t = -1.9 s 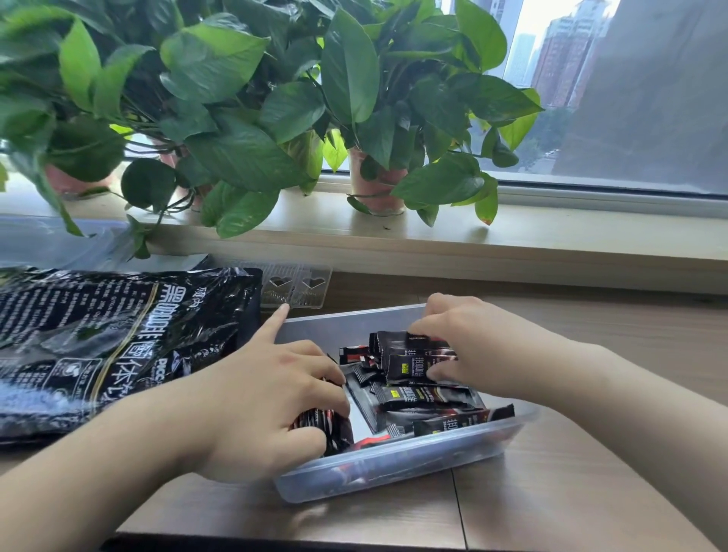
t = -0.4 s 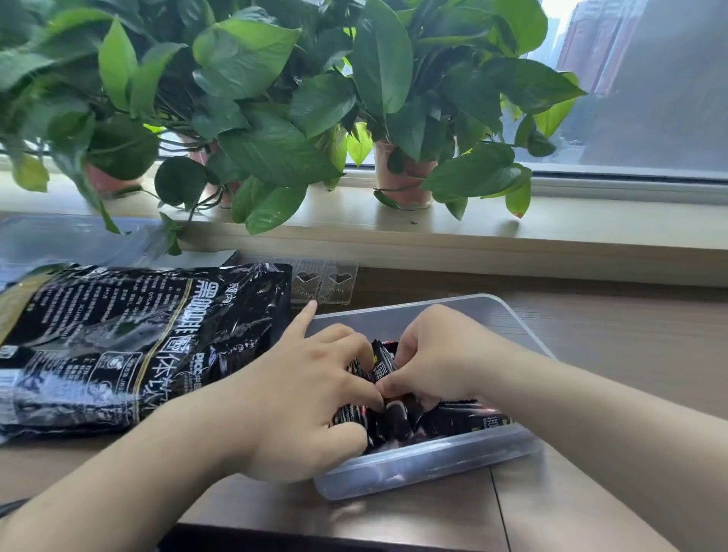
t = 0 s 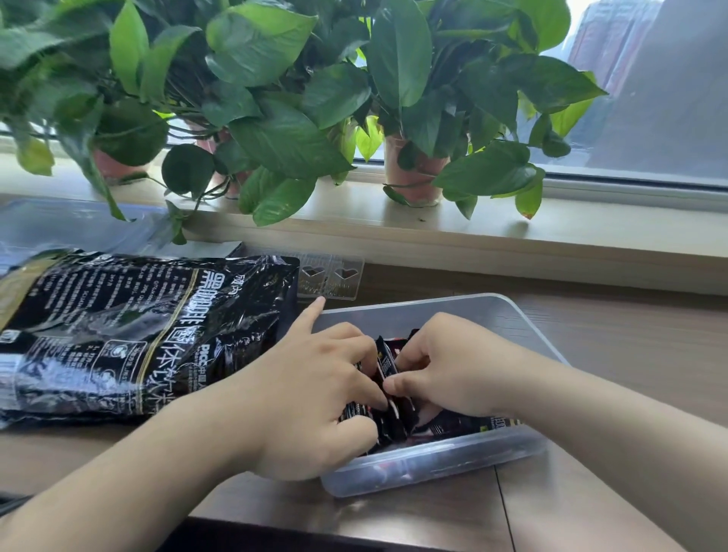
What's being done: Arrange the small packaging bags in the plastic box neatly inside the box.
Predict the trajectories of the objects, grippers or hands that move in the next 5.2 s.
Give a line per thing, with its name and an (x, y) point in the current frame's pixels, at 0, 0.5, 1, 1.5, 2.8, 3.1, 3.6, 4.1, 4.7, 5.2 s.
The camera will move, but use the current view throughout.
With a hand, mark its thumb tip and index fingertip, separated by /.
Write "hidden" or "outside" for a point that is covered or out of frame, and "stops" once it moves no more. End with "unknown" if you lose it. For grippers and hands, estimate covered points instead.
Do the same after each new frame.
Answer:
few black coffee sachets: (394, 385) (390, 381) (396, 394) (392, 404) hidden hidden hidden hidden hidden hidden
stack of black coffee sachets: hidden hidden hidden hidden (447, 321) (466, 326) (459, 307) (460, 294) (425, 280) (446, 279)
left hand: (371, 414)/(402, 408) (365, 409)/(379, 400) (363, 414)/(413, 372) (368, 418)/(413, 379) (368, 424)/(400, 388) (372, 420)/(414, 380) (461, 297)/(444, 264) (428, 275)/(421, 267) (385, 261)/(384, 253) (396, 255)/(411, 254)
right hand: (382, 383)/(411, 400) (381, 384)/(400, 399) (389, 384)/(390, 392) (424, 366)/(395, 362) (462, 323)/(475, 332) (475, 334)/(473, 342) (466, 321)/(438, 309) (494, 293)/(473, 269) (549, 258)/(543, 239) (465, 286)/(478, 242)

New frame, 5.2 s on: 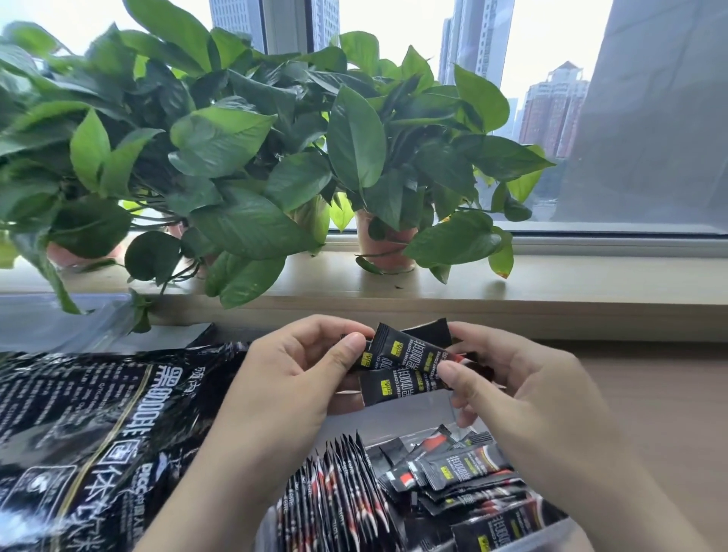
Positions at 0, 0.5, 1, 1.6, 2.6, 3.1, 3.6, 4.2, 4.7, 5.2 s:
clear plastic box: (421, 480) (421, 480) (421, 480) (421, 480) (421, 480) (421, 480) (421, 480) (421, 480) (416, 500) (421, 526)
stack of black coffee sachets: (419, 364) (419, 347) (416, 353) (423, 372) (410, 364) (397, 377) (392, 365) (386, 376) (369, 379) (392, 386)
left hand: (361, 342)/(378, 339) (377, 356)/(392, 343) (363, 341)/(394, 348) (370, 369)/(405, 361) (365, 329)/(390, 359) (373, 315)/(388, 318) (367, 327)/(391, 352) (374, 350)/(378, 367) (360, 352)/(359, 373) (375, 354)/(387, 378)
right hand: (441, 369)/(449, 320) (451, 345)/(457, 321) (447, 371)/(456, 314) (442, 391)/(449, 315) (425, 366)/(424, 352) (434, 329)/(428, 357) (413, 333)/(407, 366) (466, 382)/(448, 349) (482, 386)/(457, 363) (453, 380)/(424, 349)

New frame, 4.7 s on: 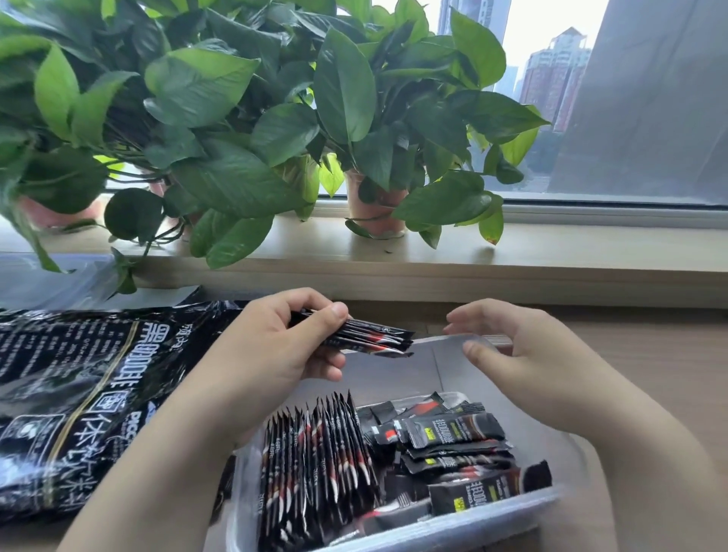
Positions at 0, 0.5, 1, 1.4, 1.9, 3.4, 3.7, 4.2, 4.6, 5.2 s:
clear plastic box: (398, 446) (402, 464) stops
stack of black coffee sachets: (355, 333) (377, 336) (390, 346) (402, 344) (397, 338) (457, 389) (506, 367) (523, 354) (542, 348) (558, 343)
few black coffee sachets: hidden hidden hidden hidden (462, 450) (462, 450) (462, 450) (465, 443) (462, 419) (497, 450)
left hand: (346, 306)/(345, 328) (360, 305)/(372, 330) (382, 306)/(394, 327) (378, 347)/(385, 322) (373, 338)/(378, 316) (418, 362)/(419, 349) (388, 363)/(387, 381) (450, 454)/(433, 408) (437, 428)/(405, 411) (483, 422)/(465, 454)
right hand: (466, 341)/(442, 320) (436, 327)/(409, 300) (395, 383)/(360, 337) (420, 364)/(382, 321) (431, 366)/(412, 323) (472, 407)/(469, 415) (527, 392)/(514, 395) (541, 381)/(524, 376) (559, 371)/(539, 352) (579, 367)/(553, 341)

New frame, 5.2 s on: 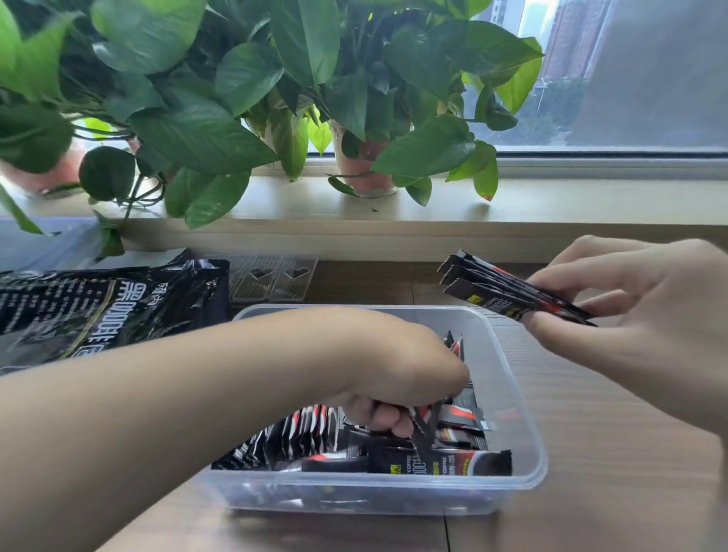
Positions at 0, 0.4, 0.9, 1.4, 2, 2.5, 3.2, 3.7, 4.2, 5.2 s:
stack of black coffee sachets: (512, 294) (511, 295) (491, 300) (483, 300) (483, 298) (494, 291) (500, 286) (514, 278) (521, 279) (491, 287)
few black coffee sachets: (438, 398) (480, 402) stops
small bunch of black coffee sachets: hidden hidden hidden (393, 396) (400, 387) (419, 395) (427, 380) (406, 351) (454, 411) (445, 403)
left hand: (447, 375)/(422, 404) (417, 352)/(437, 374) (364, 378)/(383, 358) (351, 376)/(425, 370) (372, 380)/(397, 372) (391, 424)/(442, 368) (447, 375)/(437, 366) (396, 308)/(385, 317) (461, 370)/(446, 356) (397, 419)/(380, 365)
right hand: (533, 318)/(506, 291) (522, 324)/(508, 302) (503, 330)/(487, 314) (497, 333)/(480, 319) (490, 330)/(481, 318) (499, 324)/(492, 298) (505, 317)/(500, 297) (531, 306)/(512, 284) (537, 306)/(516, 282) (506, 319)/(494, 304)

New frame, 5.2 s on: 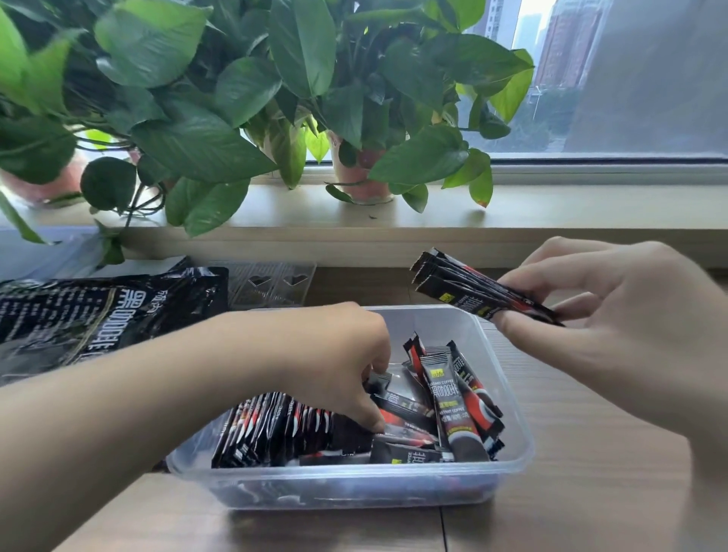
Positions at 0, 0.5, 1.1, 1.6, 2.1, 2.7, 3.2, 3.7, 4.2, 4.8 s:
stack of black coffee sachets: (483, 291) (480, 293) (462, 298) (414, 311) (386, 362) (338, 381) (325, 399) (325, 394) (322, 396) (321, 419)
left hand: (394, 423)/(377, 370) (388, 389)/(411, 388) (294, 357)/(324, 376) (296, 403)/(296, 373) (281, 375)/(351, 382) (271, 395)/(332, 402) (277, 386)/(322, 398) (273, 379)/(314, 390) (276, 387)/(318, 394) (278, 387)/(357, 381)
right hand: (498, 323)/(487, 309) (498, 321)/(483, 305) (481, 331)/(471, 326) (434, 342)/(423, 343) (390, 371)/(408, 380) (356, 396)/(382, 402) (303, 397)/(343, 401) (313, 414)/(339, 411) (322, 400)/(332, 400) (356, 379)/(347, 373)

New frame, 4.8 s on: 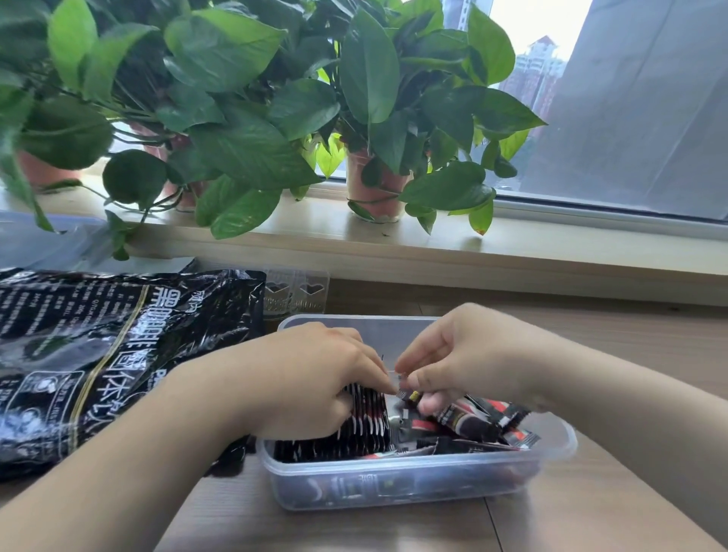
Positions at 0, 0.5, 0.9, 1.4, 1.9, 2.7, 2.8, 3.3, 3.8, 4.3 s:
small bunch of black coffee sachets: (457, 415) (446, 409) (451, 413) (423, 391) (391, 402) (397, 400) (398, 400) (396, 408) stops
left hand: (336, 389)/(405, 385) (340, 390)/(397, 398) (340, 391)/(398, 398) (343, 393)/(407, 397) (354, 392)/(389, 402) (388, 418)/(414, 398) (385, 411)/(419, 394) (371, 400)/(421, 384) (369, 397)/(415, 404) (367, 404)/(410, 397)
right hand: (407, 383)/(398, 377) (428, 400)/(458, 390) (437, 412)/(457, 403) (412, 378)/(424, 374) (370, 378)/(394, 380) (400, 402)/(407, 386) (396, 397)/(408, 400) (384, 400)/(383, 389) (431, 405)/(420, 387) (457, 429)/(432, 425)

